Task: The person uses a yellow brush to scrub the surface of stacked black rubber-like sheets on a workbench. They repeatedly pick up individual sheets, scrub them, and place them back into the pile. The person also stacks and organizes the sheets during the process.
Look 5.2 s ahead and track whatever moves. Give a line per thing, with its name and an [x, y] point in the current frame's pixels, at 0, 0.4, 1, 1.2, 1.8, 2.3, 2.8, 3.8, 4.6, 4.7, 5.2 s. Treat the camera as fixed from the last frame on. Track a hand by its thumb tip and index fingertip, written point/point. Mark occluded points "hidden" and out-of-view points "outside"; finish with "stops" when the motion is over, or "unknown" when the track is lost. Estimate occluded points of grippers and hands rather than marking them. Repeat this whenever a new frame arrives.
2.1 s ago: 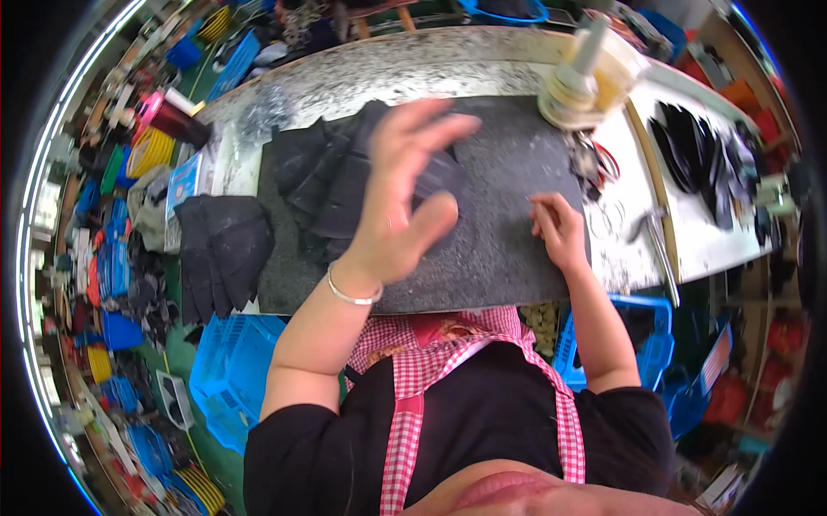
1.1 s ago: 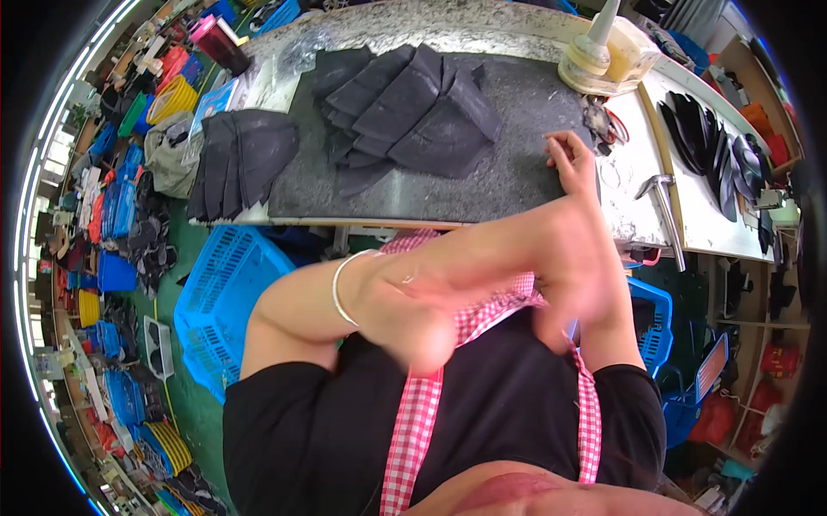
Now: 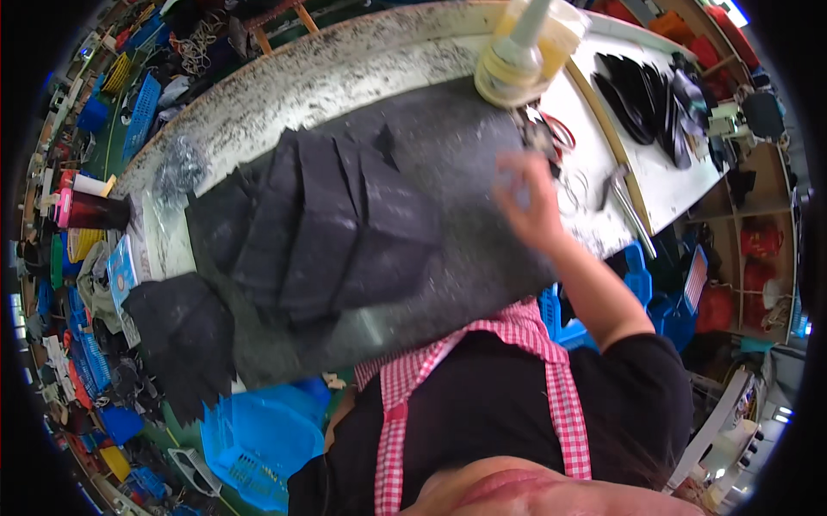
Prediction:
yellow brush: hidden hidden [517, 69] [517, 69] hidden hidden hidden [512, 86] [495, 134] [517, 190] [487, 155]
stack of black sheets: [388, 235] [388, 235] [340, 216] [307, 222] [413, 191] [463, 195] [453, 196] stops
left hand: [361, 365]/[356, 358] [359, 394]/[355, 377] [364, 218]/[317, 164] [328, 221]/[276, 174] [395, 175]/[389, 153] [464, 183]/[409, 147] [449, 180]/[419, 163] [447, 184]/[435, 171] [450, 183]/[437, 165] stops
right hand: [499, 191]/[504, 164] [516, 22]/[541, 16] outside outside [532, 121]/[540, 98] [516, 201]/[516, 188] [508, 212]/[506, 201] [531, 67]/[531, 67] [506, 128]/[501, 128] [526, 182]/[521, 180] [503, 151]/[500, 149]

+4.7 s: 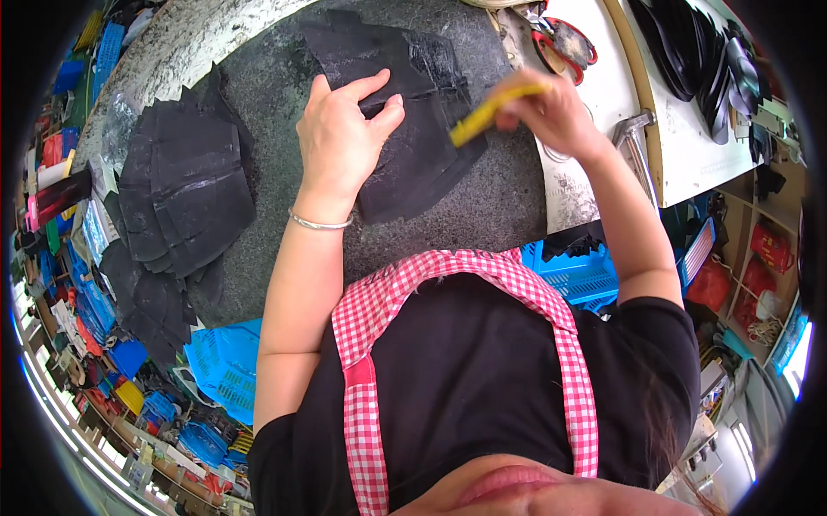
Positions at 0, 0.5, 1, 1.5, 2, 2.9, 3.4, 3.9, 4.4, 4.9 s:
yellow brush: [491, 111] [456, 61] [473, 52] [515, 137] [474, 108] outside outside outside [519, 31] [469, 28]
stack of black sheets: [398, 116] [396, 117] [397, 117] [396, 115] [396, 117] outside outside stops
stack of black sheets: [200, 183] [200, 183] [200, 183] [200, 183] [200, 183] [200, 183] [192, 174] [385, 120] [402, 122] [404, 119]
left hand: [395, 101]/[380, 76] [395, 100]/[380, 73] [394, 101]/[381, 74] [395, 100]/[380, 75] [388, 95]/[322, 49] outside [211, 172]/[132, 179] [363, 91]/[350, 75] [403, 102]/[340, 53] [414, 113]/[375, 82]
right hand: [501, 104]/[493, 101] [474, 59]/[471, 56] [487, 50]/[489, 44] [521, 136]/[516, 128] [485, 114]/[482, 112] outside outside outside [546, 28]/[534, 24] [484, 31]/[482, 23]

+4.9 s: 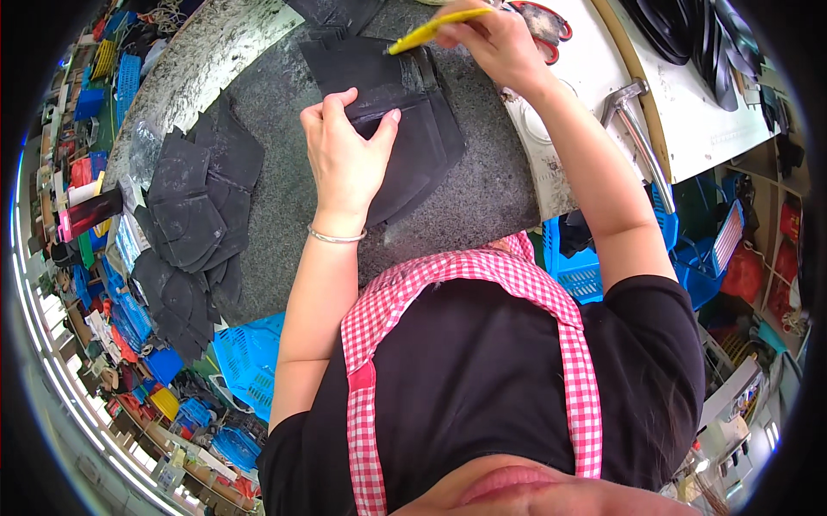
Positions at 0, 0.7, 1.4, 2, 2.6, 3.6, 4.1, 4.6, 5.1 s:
yellow brush: [433, 28] [425, 41] outside [433, 10] [417, 26] [441, 79] [434, 73] [462, 97] [416, 6]
stack of black sheets: [385, 123] [389, 125] [345, 111] [272, 47] stops
stack of black sheets: hidden hidden [425, 135] [395, 123] [387, 129] [391, 130] [386, 128] [389, 126] [389, 120]
left hand: [393, 116]/[352, 93] [390, 115]/[350, 93] [358, 112]/[323, 90] [403, 110]/[334, 82] [379, 117]/[328, 96] [377, 118]/[329, 100] [376, 118]/[330, 97] stops
right hand: [441, 27]/[438, 21] [447, 51]/[448, 42] outside outside [430, 21]/[437, 18] [448, 72]/[439, 63] [442, 73]/[448, 68] [472, 98]/[469, 92] outside

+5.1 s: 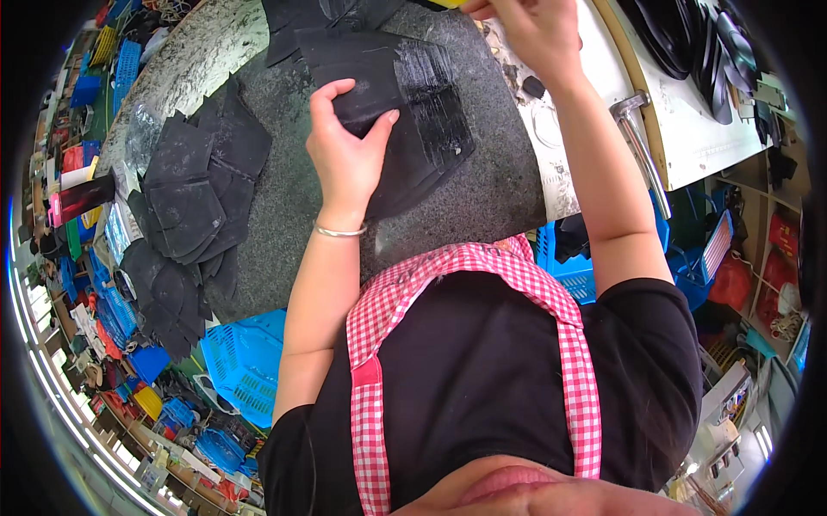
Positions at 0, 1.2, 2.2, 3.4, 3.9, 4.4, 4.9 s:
yellow brush: [446, 4] hidden [465, 133] [558, 34] [548, 40] [612, 70] [613, 80]
stack of black sheets: [398, 116] [261, 40] [261, 40] [261, 40] [261, 40] hidden hidden
stack of black sheets: hidden [402, 107] [384, 112] hidden hidden [233, 57] [233, 57]
stack of black sheets: [184, 191] [184, 191] [184, 191] [184, 191] [185, 199] [174, 214] [328, 144]
left hand: [393, 111]/[348, 82] [403, 104]/[352, 72] [378, 106]/[348, 73] [179, 53]/[140, 63] [195, 172]/[149, 175] [164, 225]/[140, 173] [287, 115]/[273, 91]
right hand: outside outside [469, 111]/[460, 105] [576, 37]/[566, 25] [569, 43]/[554, 23] [635, 82]/[625, 68] [634, 91]/[626, 80]

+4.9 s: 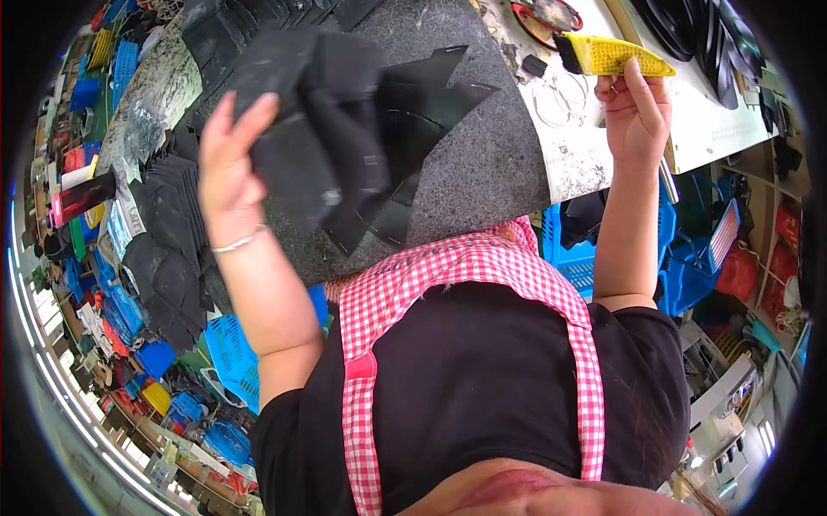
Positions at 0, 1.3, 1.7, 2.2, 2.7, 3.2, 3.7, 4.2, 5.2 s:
yellow brush: [612, 55] [598, 33] [581, 26] [538, 36] [496, 50] [456, 67] [489, 144] [444, 59] hidden
stack of black sheets: [317, 126] [333, 124] [384, 119] [369, 122] [378, 130] [380, 132] [383, 134] [386, 134] [387, 114]
left hand: [278, 102]/[264, 80] [329, 114]/[299, 88] [379, 91]/[316, 65] [343, 100]/[329, 86] [371, 107]/[335, 100] [382, 109]/[361, 89] [382, 110]/[361, 92] [382, 109]/[360, 89] [379, 109]/[348, 88]
right hand: [636, 66]/[627, 56] [620, 43]/[613, 30] [609, 32]/[600, 19] outside outside [465, 63]/[457, 60] [495, 147]/[483, 140] [455, 64]/[448, 50] outside

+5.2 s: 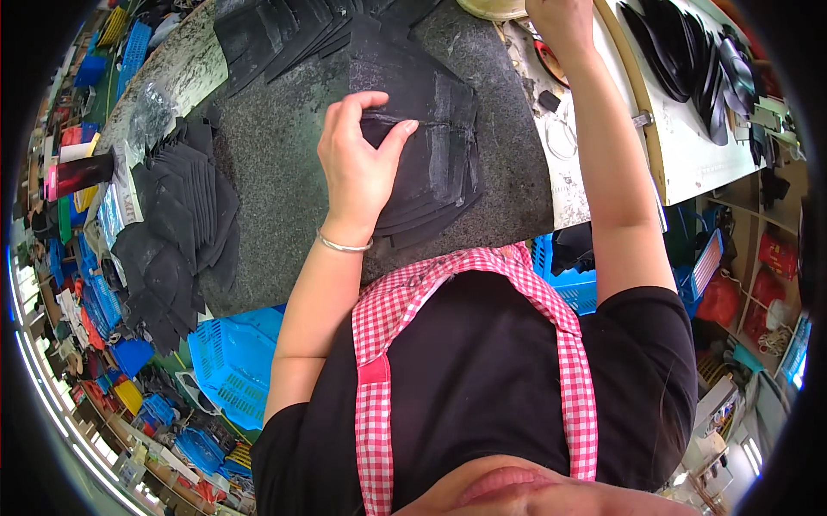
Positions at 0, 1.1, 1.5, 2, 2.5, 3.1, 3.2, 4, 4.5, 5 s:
yellow brush: hidden hidden [540, 61] [453, 58] [495, 174] [522, 109] [562, 79] [501, 75] [467, 75] [490, 159]
stack of black sheets: [413, 132] [229, 75] stops
stack of black sheets: hidden [422, 147] [400, 149] [400, 150] [403, 151] [409, 142] [409, 134] [198, 62] stops
stack of black sheets: hidden hidden hidden hidden hidden hidden hidden [414, 138] [403, 153] [404, 153]
left hand: [407, 126]/[381, 101] [431, 146]/[366, 81] [404, 143]/[351, 107] [397, 140]/[378, 115] [398, 141]/[373, 113] [402, 142]/[373, 105] [389, 143]/[360, 99] [420, 140]/[360, 95] [396, 142]/[349, 106] [396, 146]/[348, 116]
right hand: outside [560, 3]/[555, 1] [566, 58]/[557, 56] [469, 62]/[471, 58] [500, 155]/[496, 149] [534, 108]/[524, 101] [578, 78]/[566, 68] outside [477, 65]/[474, 68] [493, 160]/[487, 155]

